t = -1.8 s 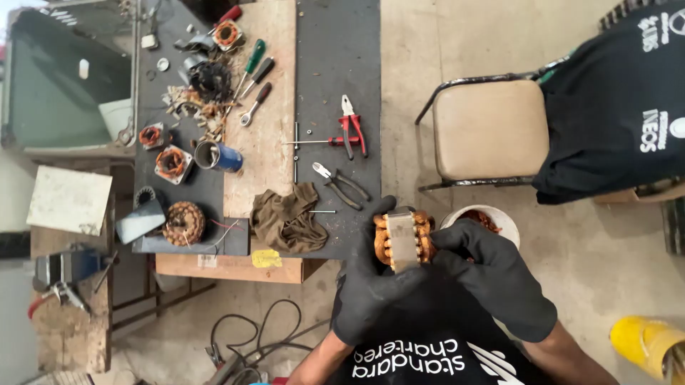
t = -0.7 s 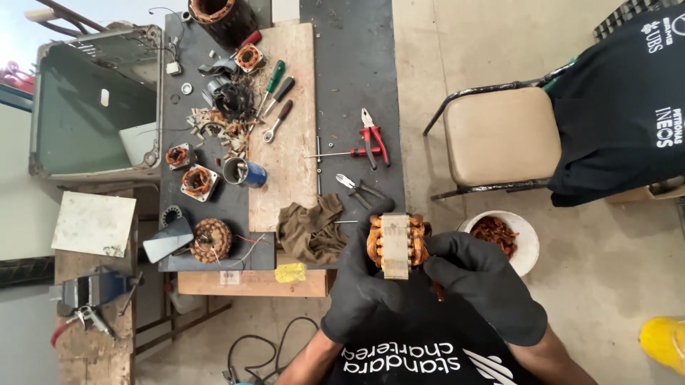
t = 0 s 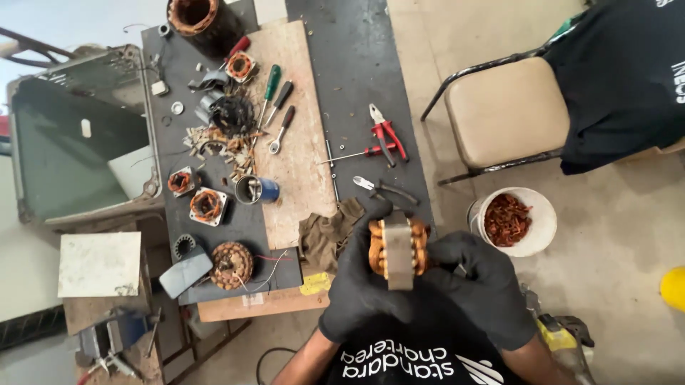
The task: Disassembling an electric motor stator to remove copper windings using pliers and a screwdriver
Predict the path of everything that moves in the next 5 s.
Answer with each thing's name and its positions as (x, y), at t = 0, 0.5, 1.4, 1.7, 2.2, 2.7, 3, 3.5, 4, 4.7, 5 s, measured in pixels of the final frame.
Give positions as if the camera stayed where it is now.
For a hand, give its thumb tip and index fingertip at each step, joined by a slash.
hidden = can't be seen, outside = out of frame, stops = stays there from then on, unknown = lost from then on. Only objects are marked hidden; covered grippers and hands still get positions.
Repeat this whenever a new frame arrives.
square motor stator with loose copper windings: (398, 251) (410, 258) (446, 232) (475, 236) (474, 252) (474, 257) (474, 260) (462, 265) (467, 265) (472, 262) (475, 265)
left hand: (414, 320)/(388, 207) (402, 300)/(420, 201) (491, 268)/(409, 195) (507, 283)/(431, 204) (514, 292)/(440, 222) (519, 304)/(441, 224) (513, 305)/(449, 228) (485, 293)/(449, 228) (493, 293)/(453, 229) (496, 302)/(461, 225) (509, 314)/(469, 232)
right hand: (426, 272)/(427, 257) (432, 316)/(432, 282) (490, 255)/(485, 226) (499, 246)/(498, 217) (502, 266)/(486, 242) (499, 259)/(481, 247) (512, 267)/(500, 254) (589, 325)/(559, 335) (555, 357)/(501, 325) (520, 344)/(502, 319) (523, 333)/(507, 324)

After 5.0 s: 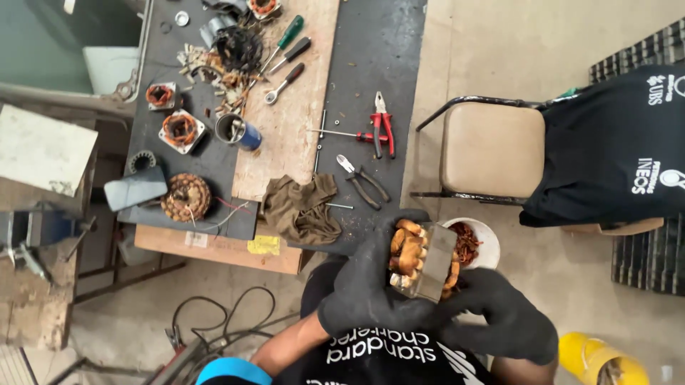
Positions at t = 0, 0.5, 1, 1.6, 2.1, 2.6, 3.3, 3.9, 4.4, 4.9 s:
square motor stator with loose copper windings: (423, 260) (417, 253) (417, 247) (417, 252) (420, 258) (418, 260) (422, 263) (444, 266) (438, 276) (435, 260)
left hand: (438, 306)/(428, 229) (416, 281)/(424, 217) (413, 268)/(419, 210) (418, 279)/(426, 221) (420, 285)/(427, 221) (420, 298)/(423, 218) (439, 301)/(415, 213) (445, 304)/(413, 217) (444, 296)/(432, 230) (445, 309)/(419, 213)
right hand: (441, 331)/(431, 321) (465, 344)/(441, 332) (449, 333)/(442, 330) (431, 332)/(457, 327) (432, 336)/(455, 331) (431, 331)/(450, 322) (448, 295)/(450, 269) (459, 287)/(460, 262) (471, 284)/(461, 281) (460, 280)/(460, 256)

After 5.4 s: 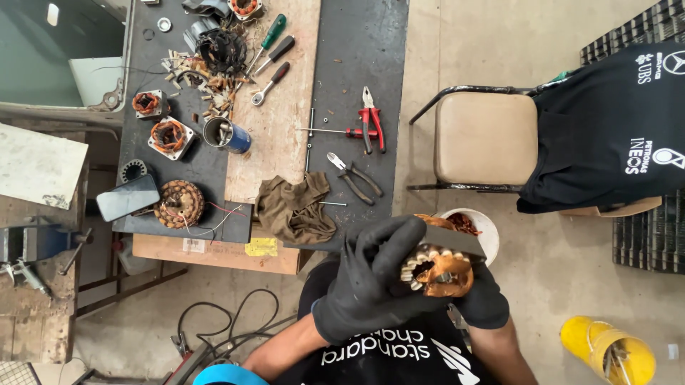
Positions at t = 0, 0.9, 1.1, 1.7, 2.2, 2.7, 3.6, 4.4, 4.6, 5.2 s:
square motor stator with loose copper windings: (442, 260) (442, 249) (431, 242) (311, 227) (326, 217) (356, 218) (354, 223) hidden hidden hidden
black-handled diagonal cutting pliers: (350, 172) (350, 172) (350, 172) (335, 162) (357, 179) (391, 236) (388, 239) (390, 237) (388, 237) (379, 243)
left hand: (445, 290)/(413, 227) (437, 270)/(438, 229) (443, 276)/(424, 201) (324, 230)/(309, 200) (332, 210)/(341, 192) (371, 205)/(363, 206) (373, 212)/(361, 215) (376, 213)/(369, 215) (377, 213)/(369, 214) (376, 213)/(362, 218)
right hand: (444, 246)/(430, 227) (402, 251)/(389, 239) (393, 250)/(381, 240) (349, 193)/(356, 180) (360, 201)/(369, 191) (393, 261)/(389, 251) (386, 257)/(383, 246) (383, 254)/(382, 246) (383, 255)/(385, 247) (370, 267)/(374, 247)

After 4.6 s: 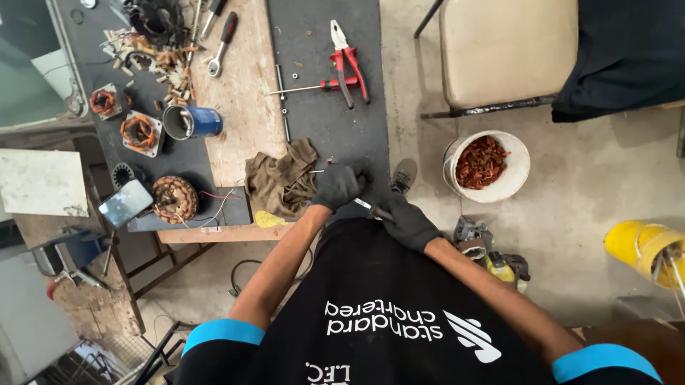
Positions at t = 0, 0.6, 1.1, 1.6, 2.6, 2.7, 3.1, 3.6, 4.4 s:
black-handled diagonal cutting pliers: (376, 211) (376, 207) (375, 207) (371, 217) (366, 218) (366, 217) (356, 210) (352, 198) (347, 212)
left hand: (366, 177)/(360, 178) (367, 175)/(355, 182) (363, 182)/(364, 179) (363, 199)/(369, 192) (349, 198)/(356, 188) (349, 197)/(356, 188) (346, 189)/(348, 176) (341, 185)/(345, 171) (322, 164)/(327, 148)
right hand: (381, 220)/(383, 209) (375, 227)/(377, 205) (374, 225)/(375, 210) (369, 221)/(376, 212) (366, 213)/(374, 209) (367, 212)/(374, 208) (358, 205)/(365, 195) (345, 197)/(356, 180) (363, 210)/(369, 191)

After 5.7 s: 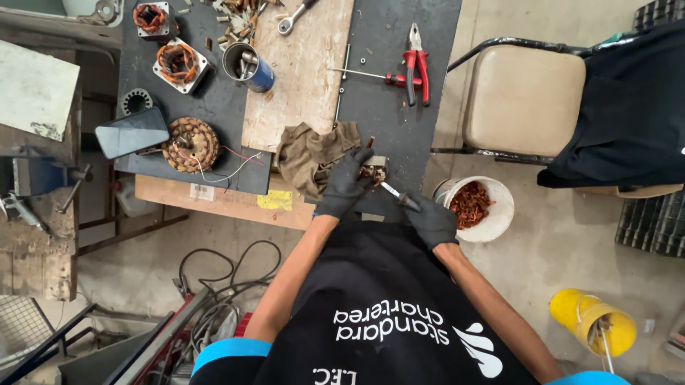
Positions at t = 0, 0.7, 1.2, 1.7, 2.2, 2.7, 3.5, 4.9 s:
left hand: (372, 178)/(373, 148) (383, 173)/(373, 159) (376, 183)/(374, 160) (576, 30)/outside (540, 59)/(553, 24) (383, 181)/(380, 147) (377, 171)/(371, 155) (380, 170)/(372, 157)
right hand: (405, 210)/(409, 189) (399, 214)/(410, 200) (400, 209)/(399, 208) (530, 92)/(528, 95) (496, 118)/(490, 124) (399, 216)/(404, 197) (403, 216)/(405, 206) (391, 212)/(400, 201)

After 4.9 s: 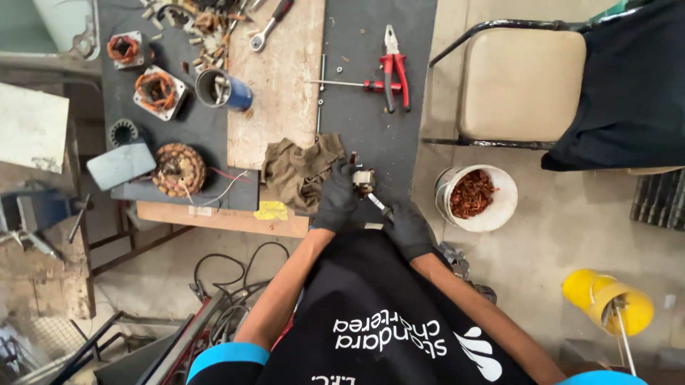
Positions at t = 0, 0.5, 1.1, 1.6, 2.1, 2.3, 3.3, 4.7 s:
left hand: (365, 180)/(356, 168) (365, 181)/(356, 171) (363, 185)/(352, 174) (355, 189)/(352, 173) (355, 187)/(348, 174) (347, 185)/(345, 174) (349, 179)/(346, 168) (351, 186)/(345, 170)

